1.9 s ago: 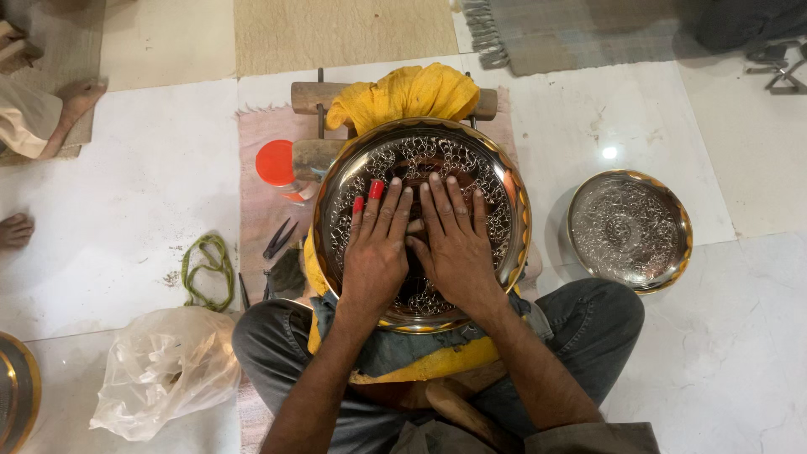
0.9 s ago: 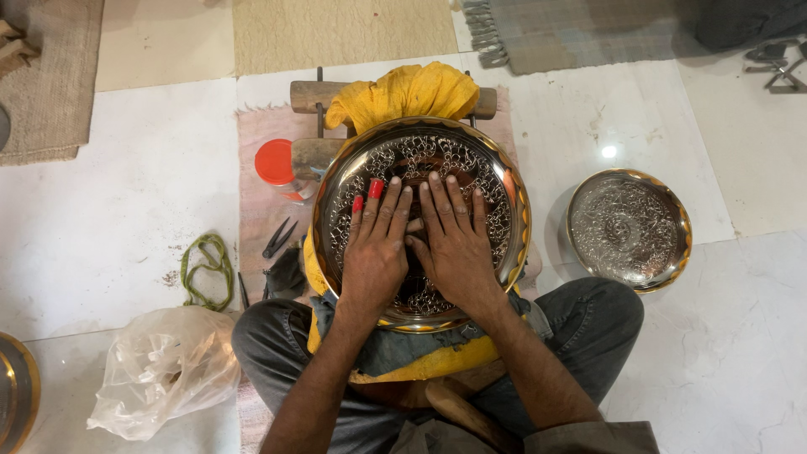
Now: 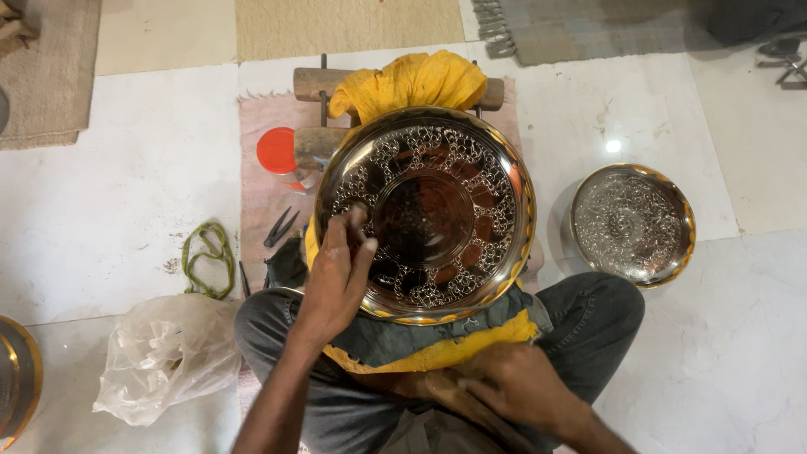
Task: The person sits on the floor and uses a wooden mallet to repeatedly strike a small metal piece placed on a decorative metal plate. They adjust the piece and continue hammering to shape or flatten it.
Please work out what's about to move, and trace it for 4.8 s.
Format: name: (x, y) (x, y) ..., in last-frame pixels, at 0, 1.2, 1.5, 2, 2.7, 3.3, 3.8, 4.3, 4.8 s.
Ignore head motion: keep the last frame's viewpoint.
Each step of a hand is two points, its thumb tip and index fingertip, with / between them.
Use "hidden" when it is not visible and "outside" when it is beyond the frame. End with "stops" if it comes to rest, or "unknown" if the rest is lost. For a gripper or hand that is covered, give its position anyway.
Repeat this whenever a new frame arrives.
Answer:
wooden mallet stick: (477, 406) (545, 301) (496, 271) (477, 250) (486, 248) (499, 230) (434, 237) (456, 242) (470, 214)
small metal chisel: (357, 227) (387, 264) (377, 271) (376, 271) (376, 292) stops
left hand: (371, 237)/(364, 214) (399, 280)/(391, 262) (390, 280)/(379, 267) (390, 281)/(379, 267) (390, 297)/(381, 283) (388, 294)/(379, 282) (390, 291)/(381, 283) (390, 293)/(376, 284) (390, 290)/(375, 280)
right hand: (466, 384)/(474, 370) (531, 321)/(518, 288) (524, 309)/(512, 249) (509, 276)/(486, 232) (529, 270)/(500, 238) (522, 247)/(484, 218) (479, 258)/(416, 227) (463, 275)/(414, 247) (481, 235)/(438, 206)

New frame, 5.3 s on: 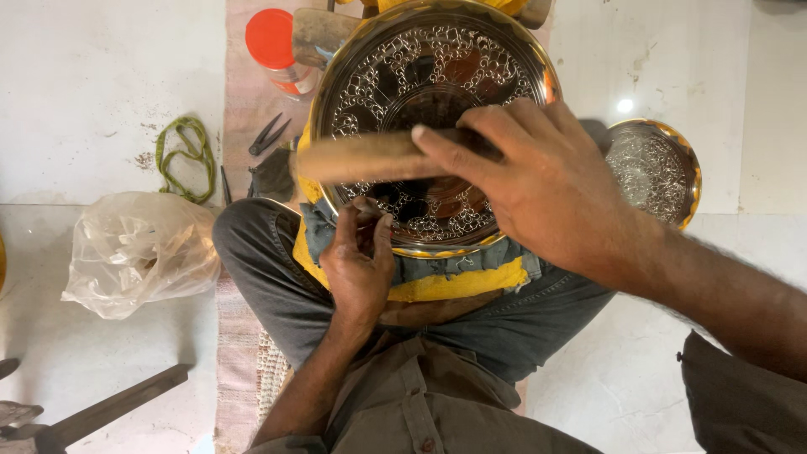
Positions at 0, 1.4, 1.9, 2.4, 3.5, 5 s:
wooden mallet stick: (448, 151) (543, 256) (534, 266) (518, 241) (523, 158) (508, 181)
small metal chisel: (368, 212) (445, 221) (447, 223) (442, 214) (372, 197) (410, 190)
left hand: (386, 218)/(372, 202) (426, 235)/(446, 220) (423, 228)/(450, 222) (422, 223)/(456, 203) (382, 208)/(373, 183) (413, 212)/(411, 178)
right hand: (477, 180)/(428, 143) (533, 279)/(555, 245) (523, 293)/(549, 259) (535, 276)/(548, 238) (528, 181)/(491, 142) (546, 211)/(521, 169)

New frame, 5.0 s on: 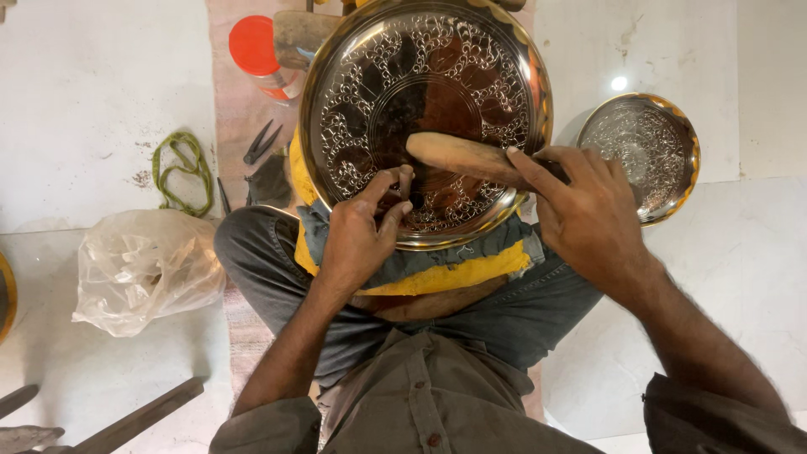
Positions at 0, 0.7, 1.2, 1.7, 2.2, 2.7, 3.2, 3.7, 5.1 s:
wooden mallet stick: (502, 166) (490, 149) (525, 215) (538, 243) (521, 233) (518, 157) (519, 192) (524, 221) (491, 160)
small metal chisel: (405, 184) (409, 187) (437, 206) (445, 218) (443, 220) (419, 188) (428, 196) (436, 211) (408, 194)
left hand: (410, 206)/(405, 173) (403, 211)/(407, 176) (421, 219)/(444, 200) (419, 225)/(457, 211) (417, 226)/(451, 213) (410, 208)/(419, 184) (415, 214)/(434, 182) (418, 221)/(442, 203) (413, 210)/(407, 186)
right hand: (543, 193)/(514, 154) (531, 193)/(509, 145) (553, 249)/(556, 207) (545, 276)/(560, 237) (545, 266)/(553, 228) (552, 205)/(540, 152) (549, 228)/(531, 183) (548, 258)/(556, 213) (535, 189)/(504, 149)

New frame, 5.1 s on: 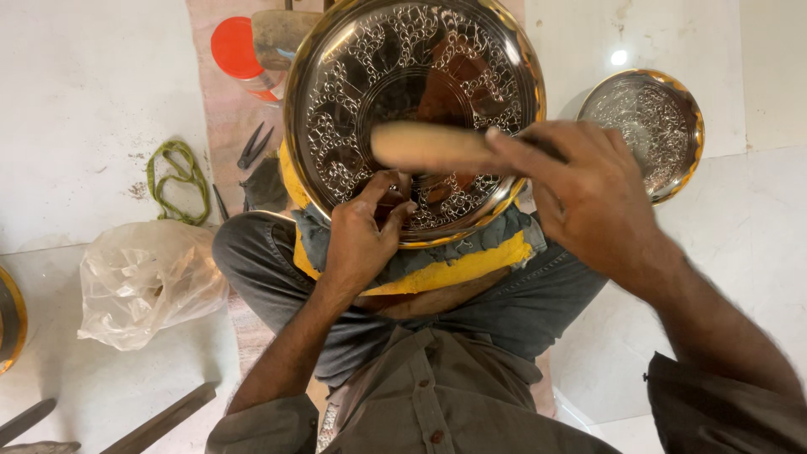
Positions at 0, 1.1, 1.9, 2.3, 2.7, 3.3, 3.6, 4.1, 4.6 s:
wooden mallet stick: (485, 150) (541, 215) (515, 178) (533, 190) (558, 192) (527, 224) (563, 229) (569, 212) (537, 191)
small metal chisel: (403, 189) (441, 206) (414, 185) (429, 193) (431, 197) (452, 211) (454, 210) (394, 151) (405, 159)
left hand: (410, 205)/(403, 182) (424, 223)/(444, 198) (412, 206)/(417, 174) (419, 214)/(429, 184) (418, 210)/(445, 183) (429, 224)/(458, 203) (435, 222)/(461, 203) (393, 166)/(402, 133) (399, 185)/(404, 164)
right hand: (533, 178)/(498, 139) (548, 251)/(561, 206) (547, 206)/(528, 160) (555, 228)/(554, 174) (552, 234)/(578, 186) (551, 261)/(560, 223) (548, 262)/(568, 223) (546, 251)/(569, 215) (528, 232)/(553, 183)

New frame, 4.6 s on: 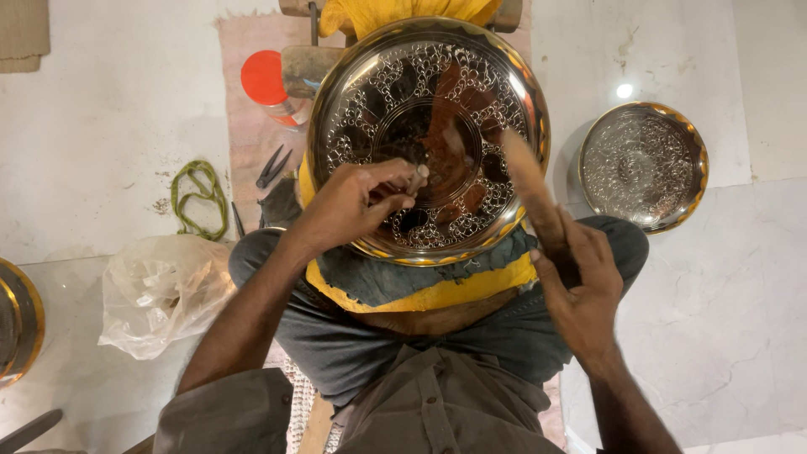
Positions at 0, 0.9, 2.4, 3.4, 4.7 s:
wooden mallet stick: (543, 214) (510, 225) (484, 164) (498, 201) (503, 276)
small metal chisel: (416, 182) (430, 213) (377, 194) (406, 195) (438, 240)
left hand: (410, 206)/(415, 186) (400, 220)/(435, 207) (383, 208)/(378, 184) (400, 213)/(404, 186) (413, 235)/(450, 232)
right hand: (534, 255)/(559, 208) (532, 269)/(535, 224) (522, 187)/(485, 150) (533, 231)/(510, 184) (513, 309)/(532, 278)

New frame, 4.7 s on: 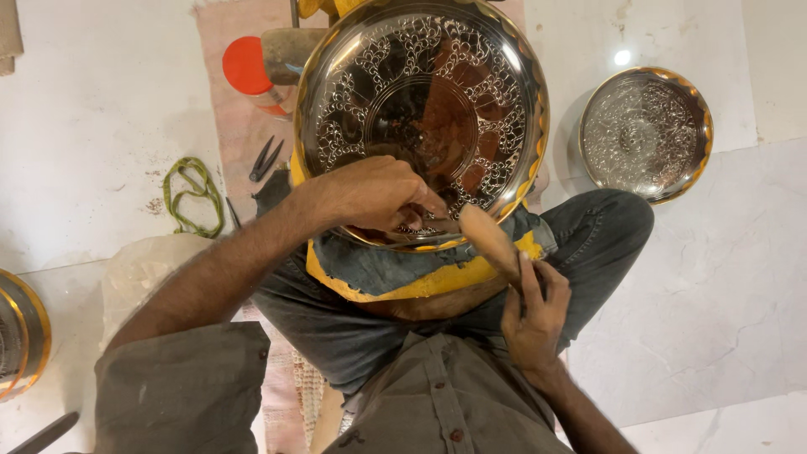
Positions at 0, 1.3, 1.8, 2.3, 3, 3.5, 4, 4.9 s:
wooden mallet stick: (506, 256) (501, 207) (476, 148) (458, 164) (502, 190) (512, 211) (530, 267) (497, 218)
small metal chisel: (438, 224) (422, 193) (388, 179) (376, 188) (399, 177) (428, 196) (437, 221) (425, 195)
left hand: (412, 221)/(450, 215) (388, 199)/(427, 182) (381, 195)/(387, 162) (381, 198)/(374, 172) (393, 199)/(397, 174) (393, 200)/(433, 184) (407, 220)/(441, 213) (400, 206)/(431, 184)
right hand: (517, 289)/(536, 257) (531, 246)/(534, 204) (529, 183)/(498, 130) (517, 196)/(481, 148) (534, 226)/(511, 171) (533, 251)/(539, 206) (512, 288)/(527, 256) (523, 261)/(523, 215)

